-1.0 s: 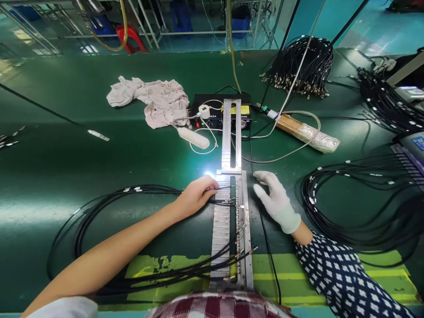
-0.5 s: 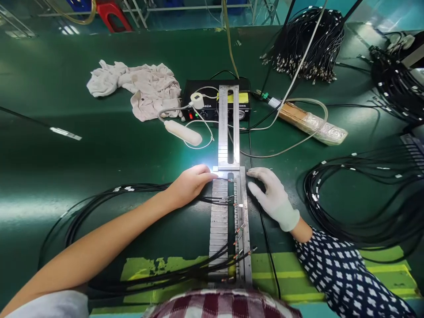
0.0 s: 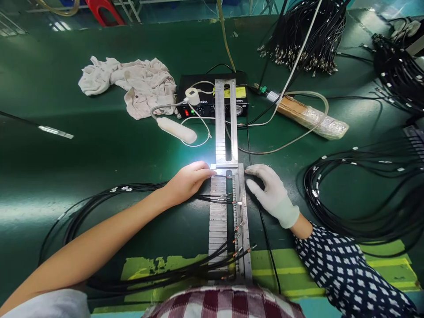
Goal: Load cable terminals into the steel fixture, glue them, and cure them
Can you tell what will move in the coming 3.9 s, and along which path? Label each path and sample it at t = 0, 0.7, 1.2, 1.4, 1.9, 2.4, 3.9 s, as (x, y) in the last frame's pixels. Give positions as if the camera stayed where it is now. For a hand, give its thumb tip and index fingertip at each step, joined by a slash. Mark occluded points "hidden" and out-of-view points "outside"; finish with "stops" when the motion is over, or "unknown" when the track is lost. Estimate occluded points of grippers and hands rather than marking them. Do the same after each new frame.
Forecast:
left hand: (208, 174)/(216, 176) (200, 180)/(214, 178) (208, 192)/(207, 198) (226, 199)/(225, 197) (207, 191)/(213, 188) (205, 184)/(215, 181) (224, 201)/(222, 204)
right hand: (249, 180)/(245, 174) (248, 180)/(244, 175) (239, 189)/(235, 182) (231, 194)/(232, 197) (241, 186)/(239, 178) (245, 184)/(242, 178) (233, 205)/(233, 204)

